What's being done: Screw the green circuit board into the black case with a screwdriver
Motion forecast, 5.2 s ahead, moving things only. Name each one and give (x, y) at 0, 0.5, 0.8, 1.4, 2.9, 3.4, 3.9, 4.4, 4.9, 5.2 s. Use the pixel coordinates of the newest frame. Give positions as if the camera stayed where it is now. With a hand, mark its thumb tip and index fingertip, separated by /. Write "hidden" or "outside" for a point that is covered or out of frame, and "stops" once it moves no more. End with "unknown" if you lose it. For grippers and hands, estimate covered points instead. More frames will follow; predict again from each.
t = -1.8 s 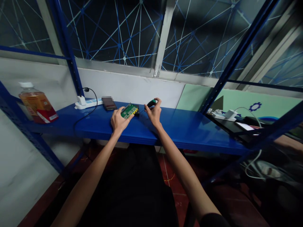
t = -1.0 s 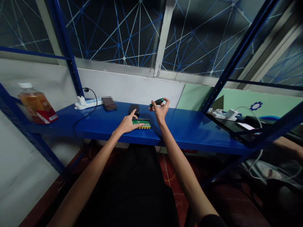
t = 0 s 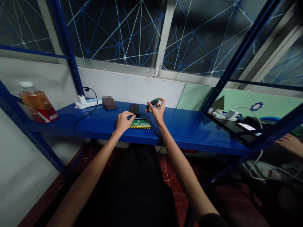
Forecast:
green circuit board on black base plate: (140, 124) (140, 124) (140, 124) (140, 124) (137, 124) (137, 124) (137, 124) (138, 124) (145, 122) (149, 120)
green and black screwdriver: (153, 103) (151, 103) (151, 103) (151, 103) (139, 99) (139, 99) (138, 99) (138, 100) (140, 97) (143, 96)
left hand: (135, 115)/(135, 116) (134, 117)/(134, 119) (133, 117)/(133, 119) (133, 117)/(134, 119) (135, 128)/(131, 118) (136, 126)/(132, 118) (136, 126)/(133, 119) (136, 127)/(134, 120) (141, 126)/(137, 119) (145, 125)/(142, 117)
right hand: (148, 102)/(157, 98) (146, 103)/(155, 98) (146, 103)/(155, 98) (146, 103)/(155, 98) (137, 99)/(142, 89) (136, 100)/(140, 90) (136, 101)/(138, 91) (134, 101)/(136, 91) (137, 97)/(137, 92) (141, 98)/(141, 91)

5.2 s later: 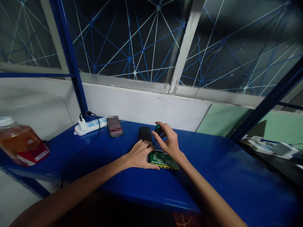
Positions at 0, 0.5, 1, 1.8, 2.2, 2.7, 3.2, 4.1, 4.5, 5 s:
green and black screwdriver: (158, 131) (160, 130) (162, 128) (164, 129) (162, 128) (162, 132) (164, 131) (162, 133) stops
left hand: (159, 170)/(154, 152) (161, 169)/(157, 153) (161, 169)/(158, 151) (156, 171)/(157, 151) (155, 172)/(158, 153) (155, 169)/(158, 153) (153, 169)/(157, 155) (161, 149)/(161, 149) stops
right hand: (154, 133)/(155, 123) (160, 134)/(160, 118) (161, 133)/(163, 117) (164, 132)/(166, 120) (162, 133)/(164, 119) (158, 135)/(160, 123) (162, 133)/(163, 121) (164, 136)/(162, 123) (161, 137)/(161, 123) (161, 137)/(162, 123)

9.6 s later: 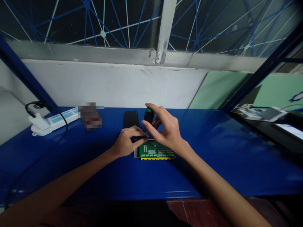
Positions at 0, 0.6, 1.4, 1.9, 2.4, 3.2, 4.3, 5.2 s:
green circuit board on black base plate: (154, 150) (155, 150) (155, 151) (156, 150) (156, 149) (136, 119) (148, 111) (158, 109)
green and black screwdriver: (149, 117) (148, 117) (147, 120) (166, 104) (175, 102) (167, 123) (168, 135) (168, 135)
black case cover: (131, 120) (131, 120) (131, 120) (131, 120) (131, 120) hidden (131, 126) (125, 118)
left hand: (147, 139)/(149, 138) (147, 139)/(150, 140) (147, 138)/(149, 140) (153, 153)/(153, 138) (155, 160)/(156, 143) (126, 112)/(141, 115) (130, 112)/(134, 115) (127, 122)/(126, 118)
right hand: (146, 123)/(145, 106) (148, 122)/(146, 105) (141, 127)/(142, 108) (162, 108)/(169, 88) (171, 104)/(178, 89) (163, 122)/(166, 114) (152, 108)/(157, 119) (161, 104)/(167, 115)

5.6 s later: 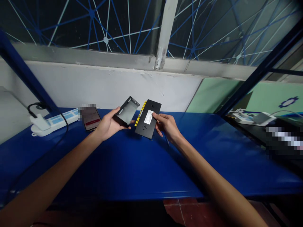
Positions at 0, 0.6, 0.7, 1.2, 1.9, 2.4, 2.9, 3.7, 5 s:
green circuit board on black base plate: (148, 119) (145, 122) stops
black case cover: (127, 112) (134, 120) (134, 120) (134, 121) (133, 121) (133, 122) (134, 121) stops
left hand: (121, 108)/(130, 108) (136, 125)/(141, 117) (136, 127)/(141, 118) (136, 126)/(142, 119) (135, 126)/(142, 119) (135, 126)/(141, 120) (138, 129)/(140, 118) (138, 129)/(143, 119) (139, 130)/(143, 119)
right hand: (152, 113)/(159, 123) (149, 116)/(154, 126) stops

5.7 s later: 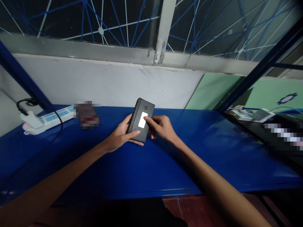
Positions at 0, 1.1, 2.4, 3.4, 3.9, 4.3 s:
green circuit board on black base plate: (143, 120) (138, 124) (129, 126) (127, 132) (123, 132) (123, 132)
green and black screwdriver: hidden hidden (163, 126) (167, 113) (165, 112) (159, 112)
black case cover: (134, 118) (133, 122) (131, 133) (129, 138) hidden hidden
left hand: (141, 132)/(140, 114) (141, 128)/(144, 125) (129, 135)/(129, 120) (131, 141)/(133, 126) (139, 132)/(140, 127) (143, 134)/(142, 132)
right hand: (144, 117)/(151, 129) (151, 108)/(155, 117) (159, 112)/(166, 114) (167, 108)/(168, 109) (165, 107)/(165, 108) (160, 106)/(162, 108)

